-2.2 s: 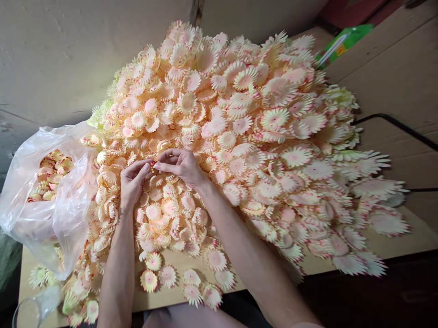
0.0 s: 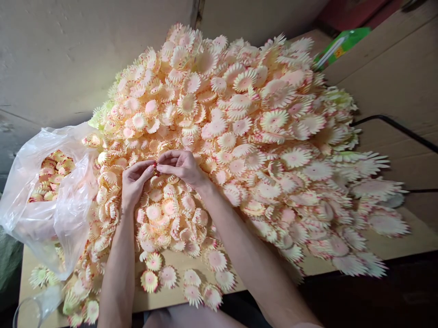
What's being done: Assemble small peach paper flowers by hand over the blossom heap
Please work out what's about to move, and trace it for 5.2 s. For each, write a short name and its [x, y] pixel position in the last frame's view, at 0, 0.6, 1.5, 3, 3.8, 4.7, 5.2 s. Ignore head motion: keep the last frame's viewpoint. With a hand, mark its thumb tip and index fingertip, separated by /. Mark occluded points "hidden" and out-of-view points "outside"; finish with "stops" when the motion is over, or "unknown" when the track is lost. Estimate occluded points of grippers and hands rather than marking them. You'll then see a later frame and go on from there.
left hand: [153, 170]/[154, 163] [154, 170]/[154, 163] [153, 170]/[154, 163] [150, 168]/[145, 166] [154, 172]/[150, 168] stops

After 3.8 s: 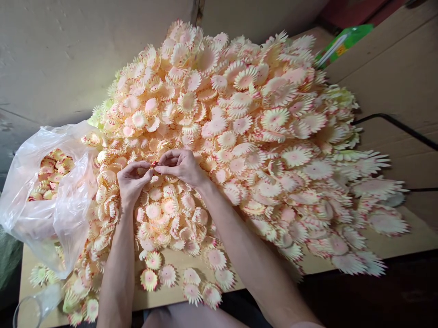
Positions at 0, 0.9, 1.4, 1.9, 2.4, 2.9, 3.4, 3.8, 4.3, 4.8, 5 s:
small stack of red-tipped peach paper petals: [153, 168] [154, 168] [155, 168] [155, 168] [157, 166] [156, 167] [158, 166] [148, 161] [143, 164] [151, 162] [152, 162]
left hand: [154, 171]/[149, 167] [153, 170]/[149, 167] [153, 171]/[152, 167] [153, 171]/[152, 167] [158, 175]/[153, 163] [152, 167]/[154, 158] [160, 177]/[154, 159] [152, 168]/[147, 152] [147, 167]/[151, 162] [156, 172]/[150, 154] [155, 171]/[150, 159]
right hand: [156, 171]/[159, 164] [155, 173]/[159, 166] [156, 172]/[160, 166] [155, 173]/[160, 166] [157, 167]/[160, 163] [159, 161]/[158, 158] [158, 163]/[160, 156] [165, 157]/[159, 157] [164, 156]/[161, 155] [158, 164]/[158, 158] [160, 161]/[159, 157]

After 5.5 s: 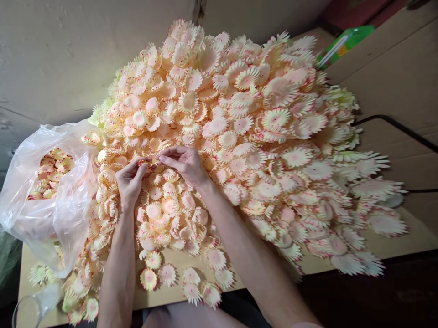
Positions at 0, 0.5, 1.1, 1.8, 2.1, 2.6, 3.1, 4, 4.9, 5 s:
left hand: [147, 165]/[148, 159] [146, 165]/[145, 157] [151, 169]/[146, 159] [161, 176]/[153, 156] [157, 172]/[153, 161] [161, 175]/[152, 157] [160, 174]/[153, 155] stops
right hand: [160, 161]/[161, 157] [156, 169]/[157, 162] [153, 175]/[154, 166] [157, 162]/[156, 161] [155, 168]/[158, 163] [156, 166]/[158, 163] [158, 164]/[158, 162] [157, 166]/[158, 163] [159, 166]/[158, 158] [159, 166]/[159, 158]

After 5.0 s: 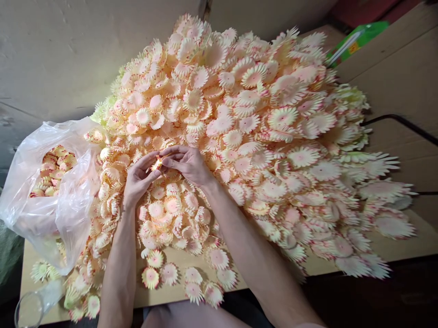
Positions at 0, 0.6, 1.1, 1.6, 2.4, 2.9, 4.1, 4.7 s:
small stack of red-tipped peach paper petals: [158, 164] [157, 163] [148, 159] [148, 161] [158, 161] [158, 161] [154, 163] [157, 165]
left hand: [160, 173]/[157, 153] [156, 172]/[155, 154] [148, 164]/[143, 150] [144, 162]/[139, 150] [156, 169]/[152, 158] [162, 171]/[155, 154] [158, 168]/[154, 158] [161, 169]/[156, 157]
right hand: [163, 165]/[162, 156] [164, 164]/[161, 158] [164, 159]/[164, 158] [156, 170]/[157, 164] [156, 171]/[158, 166] [159, 165]/[159, 164] [161, 169]/[159, 164] [161, 169]/[161, 162]

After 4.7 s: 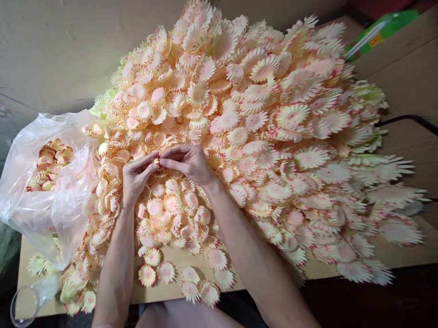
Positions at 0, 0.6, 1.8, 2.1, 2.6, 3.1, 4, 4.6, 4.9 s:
left hand: [161, 166]/[156, 154] [151, 160]/[150, 151] [161, 171]/[161, 153] [165, 175]/[157, 148] [165, 176]/[161, 155] [166, 177]/[162, 157] [166, 177]/[163, 157] [162, 174]/[156, 157] [158, 170]/[153, 156]

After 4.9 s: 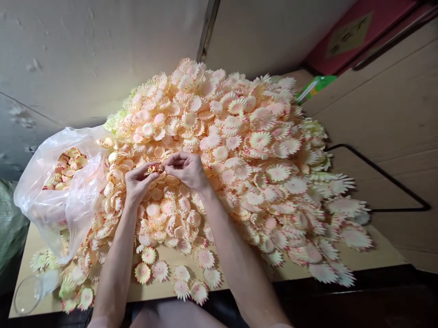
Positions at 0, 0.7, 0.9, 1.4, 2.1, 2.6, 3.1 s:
small stack of red-tipped peach paper petals: [156, 169] [165, 227] [159, 250] [149, 278] [129, 282] [143, 277] [164, 271]
left hand: [159, 175]/[155, 164] [172, 239]/[167, 215] [166, 262]/[158, 243] [147, 282]/[139, 266] [132, 293]/[120, 275] [148, 289]/[137, 272] [166, 276]/[166, 259]
right hand: [161, 171]/[166, 166] [168, 235]/[170, 229] [168, 266]/[173, 263] [163, 294]/[167, 303] [165, 279]/[160, 243] [154, 205]/[151, 181] [193, 261]/[191, 227]

